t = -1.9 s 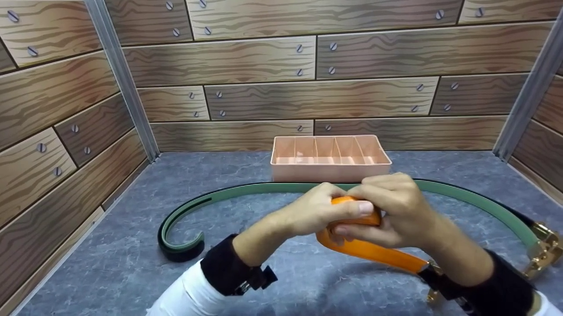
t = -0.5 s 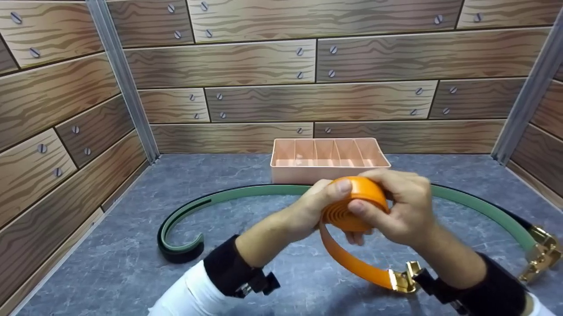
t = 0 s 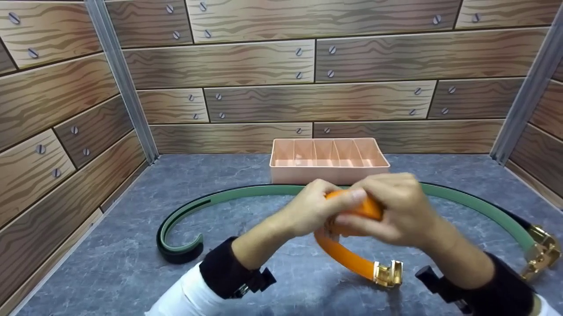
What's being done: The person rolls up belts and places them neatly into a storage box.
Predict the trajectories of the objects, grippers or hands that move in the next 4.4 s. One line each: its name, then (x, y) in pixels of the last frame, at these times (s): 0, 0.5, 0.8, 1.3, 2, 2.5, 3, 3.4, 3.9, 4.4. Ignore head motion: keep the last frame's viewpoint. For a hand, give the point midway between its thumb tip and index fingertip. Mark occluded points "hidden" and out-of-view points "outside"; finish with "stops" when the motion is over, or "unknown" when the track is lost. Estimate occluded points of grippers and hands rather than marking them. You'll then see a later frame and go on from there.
orange belt with gold buckle: (359, 211) (349, 212) (351, 224) (352, 199) (356, 202) (354, 186) (357, 198) (356, 185) (361, 191) (381, 169)
left hand: (365, 213) (366, 204) (367, 210) (353, 183) (359, 206) (363, 186) (365, 199) (361, 191) (367, 190) (362, 184)
right hand: (349, 213) (345, 210) (349, 225) (356, 188) (358, 194) (371, 172) (364, 188) (368, 178) (372, 181) (399, 155)

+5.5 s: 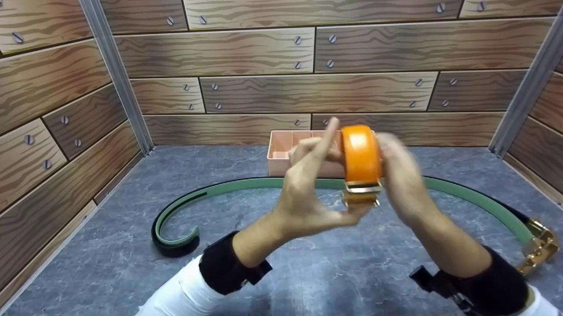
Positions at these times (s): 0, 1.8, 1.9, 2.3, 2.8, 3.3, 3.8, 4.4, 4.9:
orange belt with gold buckle: (361, 163) (364, 129) (363, 129) (361, 135) (359, 142) hidden hidden (369, 146) (369, 146)
green belt with gold buckle: (327, 183) (327, 183) (327, 183) (333, 182) (333, 182) (331, 182) (284, 173) (346, 188) (342, 196)
left hand: (359, 167) (207, 234) (207, 237) (202, 242) (203, 229) (219, 194) (294, 174) (359, 188) (357, 189)

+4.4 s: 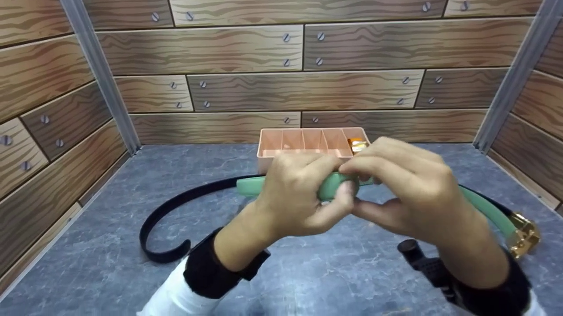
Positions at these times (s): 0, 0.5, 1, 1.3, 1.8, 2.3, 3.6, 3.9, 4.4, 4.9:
green belt with gold buckle: (336, 185) (332, 193) (329, 185) (329, 176) (326, 171) (346, 179) (322, 183) (327, 186) (329, 184) (334, 179)
left hand: (347, 185) (345, 186) (354, 189) (352, 185) (351, 181) (347, 187) (339, 188) (350, 192) (357, 194) (359, 187)
right hand: (347, 183) (341, 186) (338, 187) (343, 181) (342, 176) (355, 185) (330, 188) (335, 192) (331, 197) (339, 186)

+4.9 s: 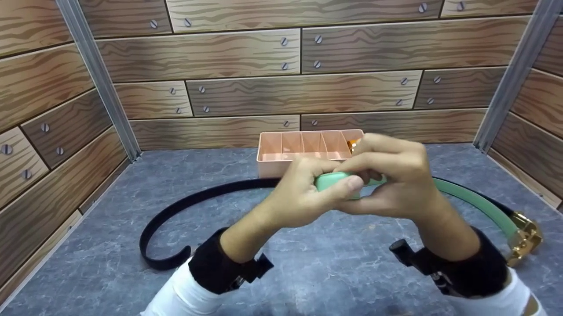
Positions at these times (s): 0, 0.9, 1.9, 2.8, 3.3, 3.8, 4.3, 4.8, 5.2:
green belt with gold buckle: (334, 182) (336, 188) (329, 190) (335, 189) (336, 187) (334, 194) (340, 188) (334, 199) (333, 187)
left hand: (358, 190) (360, 199) (352, 200) (347, 200) (360, 202) (350, 204) (360, 199) (345, 206) (358, 198)
right hand: (338, 189) (340, 201) (328, 206) (337, 199) (334, 203) (328, 206) (344, 198) (343, 204) (333, 204)

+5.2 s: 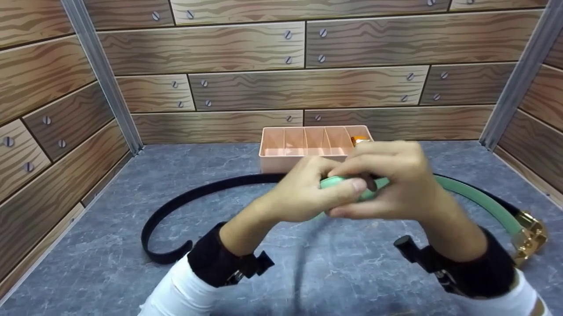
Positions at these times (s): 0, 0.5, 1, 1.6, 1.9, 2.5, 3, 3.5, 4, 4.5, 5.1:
green belt with gold buckle: (337, 183) (331, 184) (333, 188) (340, 184) (336, 194) (337, 188) (335, 192) (335, 192) (336, 188) (339, 197) (353, 182)
left hand: (363, 196) (362, 199) (343, 197) (362, 196) (347, 203) (357, 199) (355, 204) (352, 203) (356, 201) (352, 208) (365, 196)

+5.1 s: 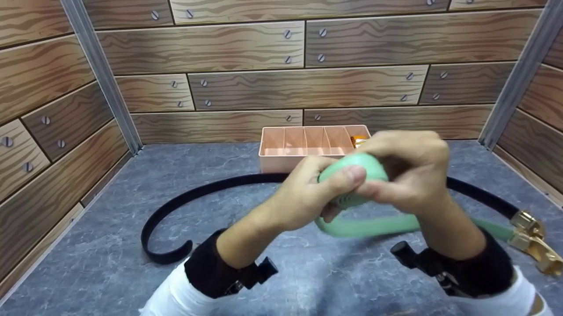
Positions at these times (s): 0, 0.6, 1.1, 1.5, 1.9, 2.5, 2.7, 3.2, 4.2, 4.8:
green belt with gold buckle: (354, 181) (344, 186) (339, 186) (337, 185) (348, 181) (345, 187) (344, 186) (339, 186) (342, 189) (338, 186)
left hand: (366, 195) (366, 202) (357, 197) (353, 200) (360, 189) (358, 204) (360, 202) (358, 204) (371, 207) (359, 194)

